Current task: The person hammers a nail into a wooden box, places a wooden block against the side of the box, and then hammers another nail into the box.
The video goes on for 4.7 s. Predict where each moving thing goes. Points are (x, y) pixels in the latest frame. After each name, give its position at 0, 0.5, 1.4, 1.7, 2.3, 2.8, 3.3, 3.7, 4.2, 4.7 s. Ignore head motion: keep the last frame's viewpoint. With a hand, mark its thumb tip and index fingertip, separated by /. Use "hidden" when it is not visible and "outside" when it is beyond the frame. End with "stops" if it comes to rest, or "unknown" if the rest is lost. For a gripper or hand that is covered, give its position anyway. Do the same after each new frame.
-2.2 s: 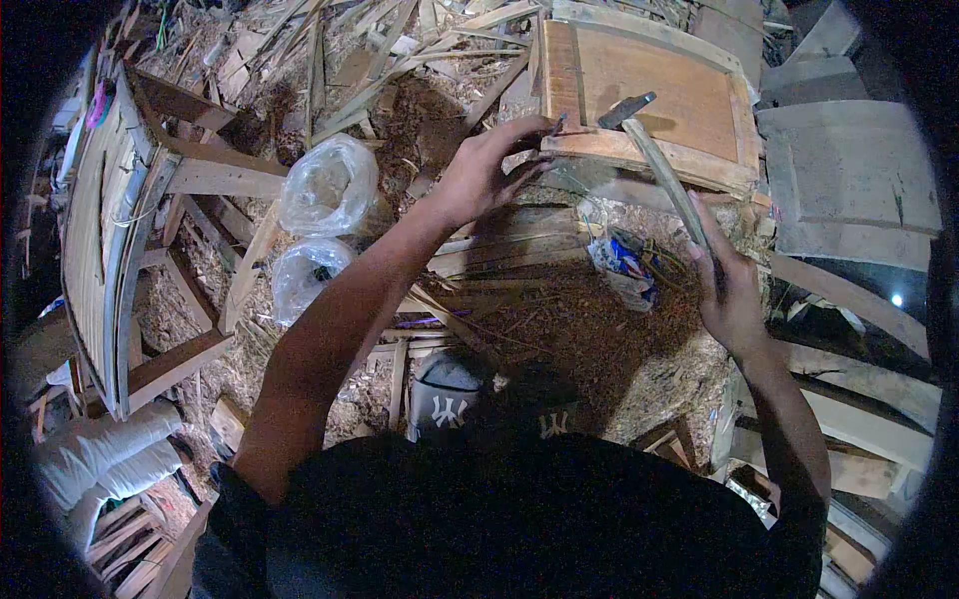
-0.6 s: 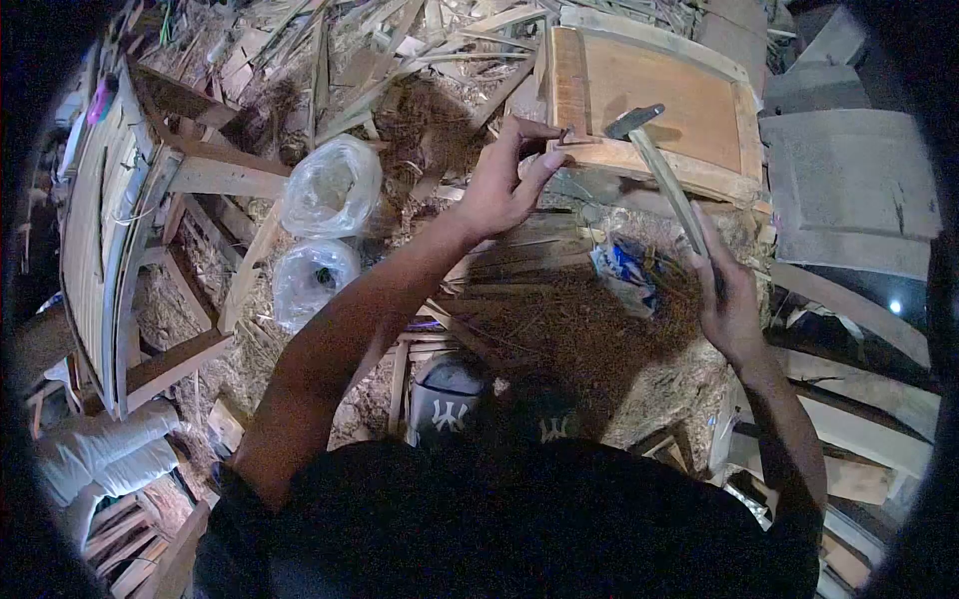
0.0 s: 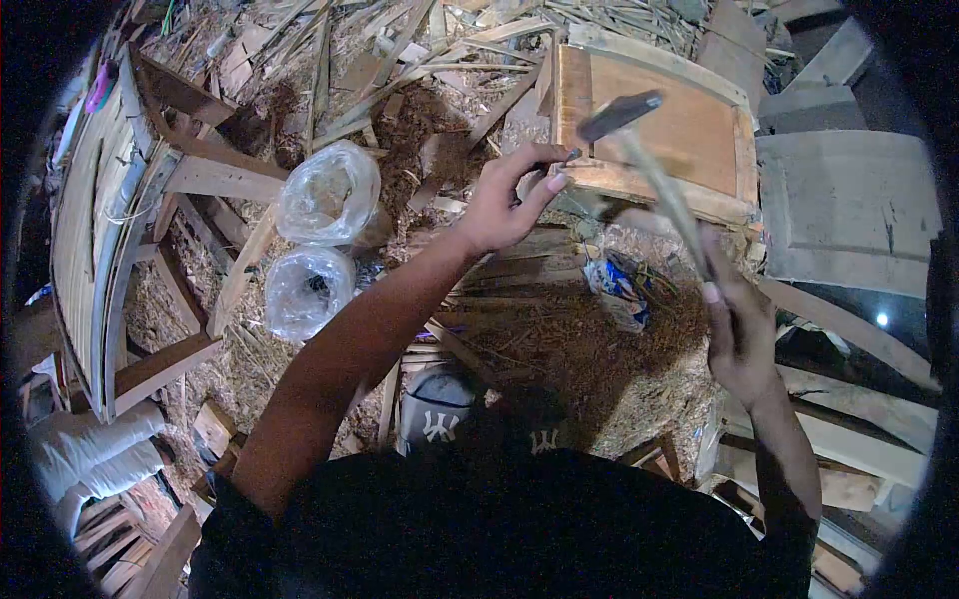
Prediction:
hammer with wooden handle: (656, 177) (649, 182) (727, 136) (652, 185) (839, 168) (639, 199) (693, 155) (710, 139) (867, 181) (630, 206)
metal nail: (569, 159) (566, 162) (569, 159) (566, 163) (565, 163) (557, 175) (563, 162) stops
right hand: (712, 287)/(705, 232) (714, 286)/(698, 232) (752, 303)/(758, 227) (718, 301)/(705, 236) (740, 301)/(750, 221) (713, 312)/(695, 239) (747, 281)/(748, 217) (760, 271)/(758, 208) (795, 285)/(824, 224) (701, 294)/(688, 238)

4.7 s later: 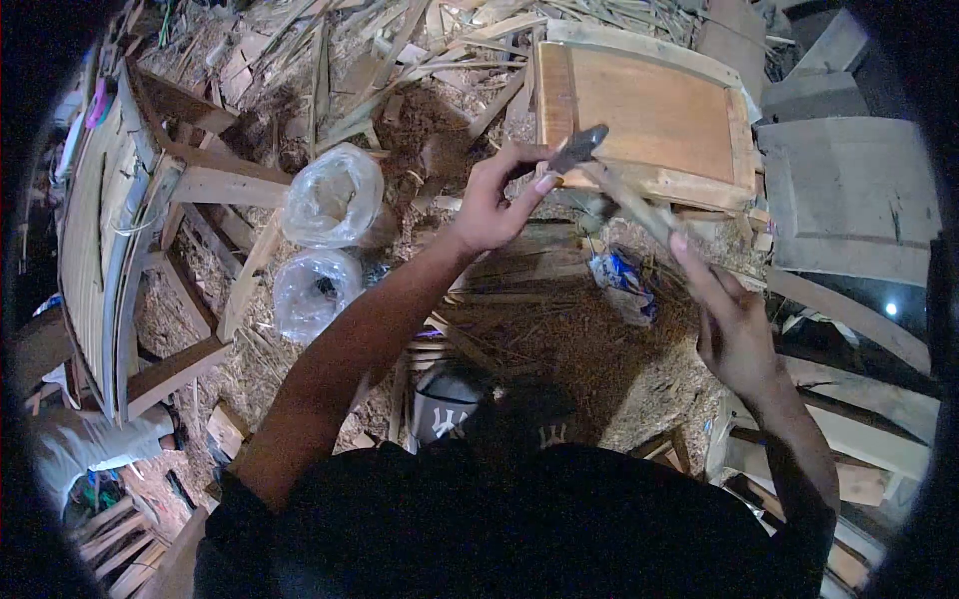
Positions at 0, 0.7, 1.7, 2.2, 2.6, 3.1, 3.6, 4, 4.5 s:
hammer with wooden handle: (629, 199) (814, 189) (730, 136) (874, 175) (870, 167) (626, 189) (669, 146) (671, 144) (841, 156)
right hand: (703, 287)/(688, 231) (741, 275)/(753, 204) (738, 289)/(736, 217) (782, 270)/(806, 212) (774, 265)/(811, 205) (712, 277)/(687, 223) (734, 268)/(733, 207) (731, 266)/(729, 202) (771, 273)/(779, 211)

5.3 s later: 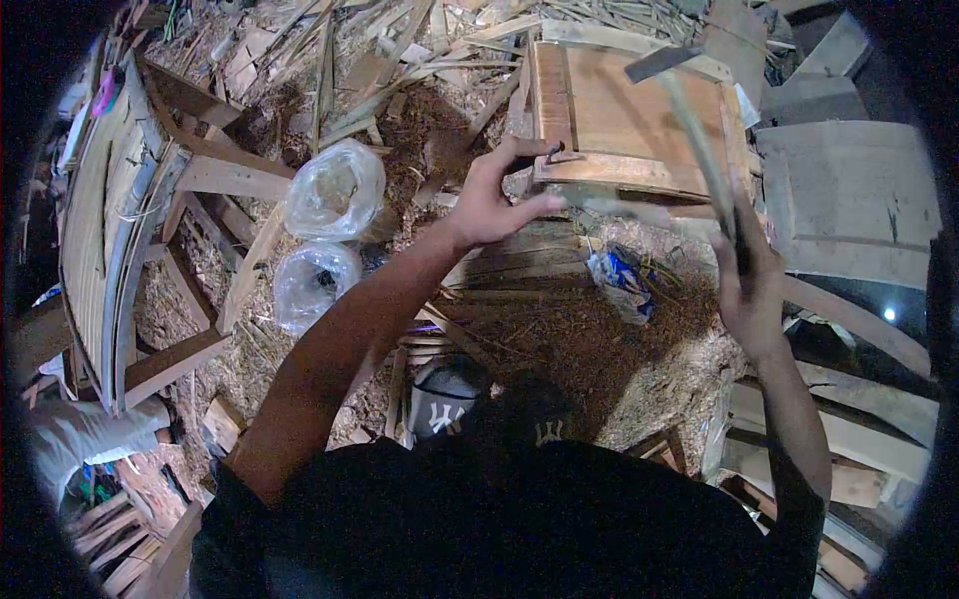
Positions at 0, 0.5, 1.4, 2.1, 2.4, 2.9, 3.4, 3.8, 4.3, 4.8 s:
hammer with wooden handle: (697, 138) (653, 146) (659, 134) (662, 135) stops
left hand: (552, 186)/(548, 143) (555, 183)/(549, 139) (553, 183)/(550, 133) stops
right hand: (725, 229)/(731, 170) (686, 209)/(692, 158) (686, 197)/(690, 158) (689, 198)/(689, 162) (687, 192)/(696, 153) stops

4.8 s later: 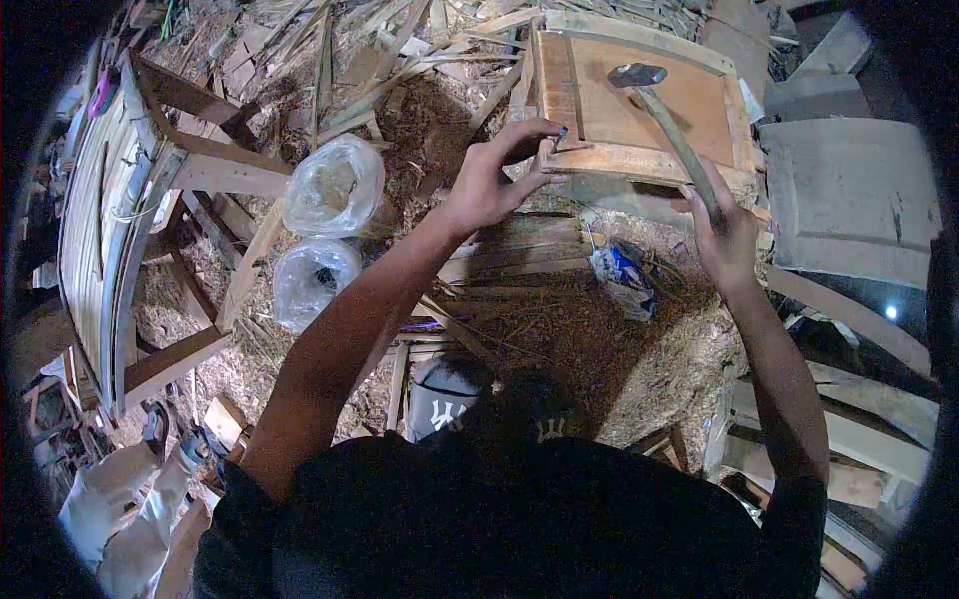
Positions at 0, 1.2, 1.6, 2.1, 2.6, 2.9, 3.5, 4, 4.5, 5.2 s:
hammer with wooden handle: (673, 130) (668, 131) (670, 129) (668, 132) (668, 133) (667, 133) (665, 134) (664, 135) (662, 136) (641, 165)
left hand: (559, 175)/(554, 122) (561, 175)/(553, 123) (567, 178)/(557, 118) (558, 177)/(554, 121) (557, 187)/(554, 125) (552, 170)/(553, 121) (562, 164)/(567, 137) (572, 170)/(573, 144) (559, 168)/(569, 152) (553, 170)/(565, 140)
right hand: (692, 189)/(700, 150) (695, 189)/(697, 155) (696, 185)/(697, 153) (694, 188)/(697, 148) (692, 188)/(699, 147) (691, 189)/(696, 149) (693, 189)/(698, 149) (691, 188)/(698, 148) (687, 190)/(694, 151) (711, 265)/(692, 211)

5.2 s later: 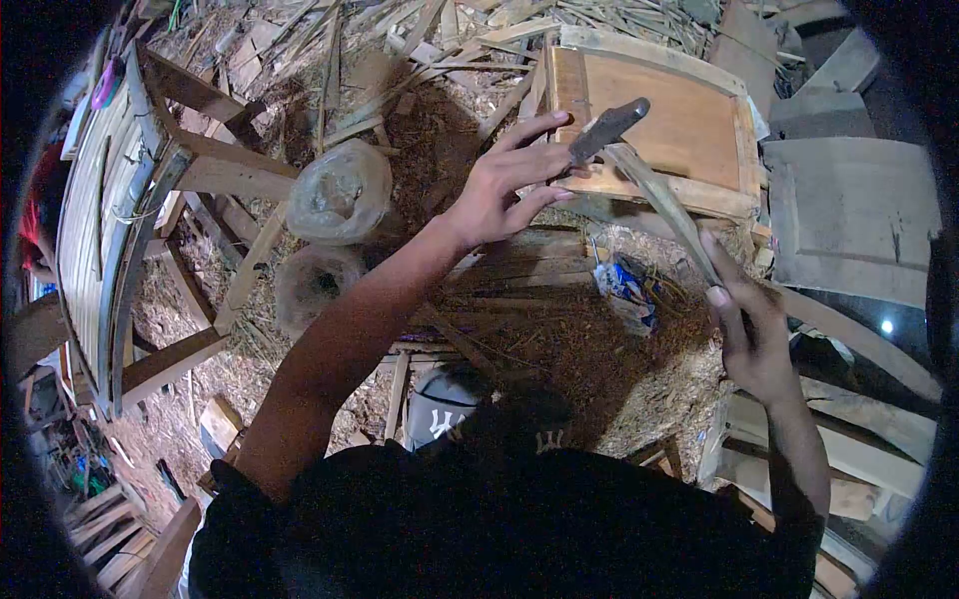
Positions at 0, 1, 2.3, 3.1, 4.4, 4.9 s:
hammer with wooden handle: (653, 187) (652, 181) (685, 146) (687, 156) (854, 182) (680, 168)
right hand: (717, 288)/(702, 235) (727, 282)/(705, 223) (730, 290)/(725, 217) (740, 277)/(736, 232) (776, 277)/(809, 197) (732, 285)/(736, 246)

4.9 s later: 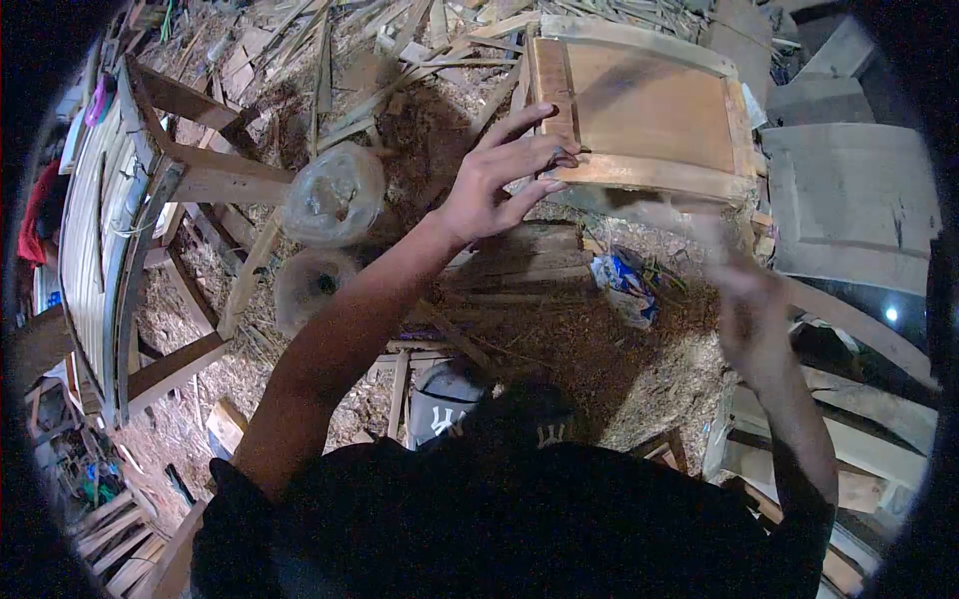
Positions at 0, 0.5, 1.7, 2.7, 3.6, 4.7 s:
hammer with wooden handle: (667, 157) (642, 204) (635, 187) (763, 137) (645, 174) (648, 169)
right hand: (727, 275)/(727, 236) (703, 290)/(700, 244) (690, 295)/(686, 262) (752, 271)/(746, 259) (710, 280)/(701, 248) (721, 283)/(708, 225)

